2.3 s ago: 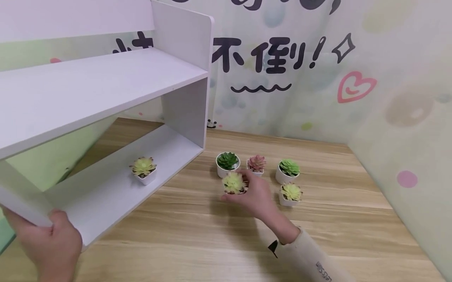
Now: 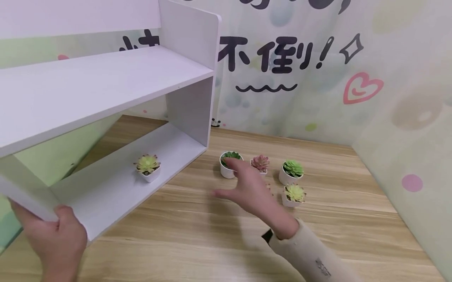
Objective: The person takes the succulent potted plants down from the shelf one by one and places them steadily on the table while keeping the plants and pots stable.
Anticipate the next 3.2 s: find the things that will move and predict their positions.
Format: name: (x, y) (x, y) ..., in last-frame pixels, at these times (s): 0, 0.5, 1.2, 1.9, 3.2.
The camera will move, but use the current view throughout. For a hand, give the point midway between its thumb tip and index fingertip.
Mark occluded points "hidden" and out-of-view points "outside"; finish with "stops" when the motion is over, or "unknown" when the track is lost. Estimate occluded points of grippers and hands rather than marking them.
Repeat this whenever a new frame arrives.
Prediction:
yellow-green succulent in white square pot: (148, 168) (148, 168) (148, 168) (149, 167) (223, 191)
right hand: (216, 175) (183, 164) (157, 165) (147, 168) (218, 192)

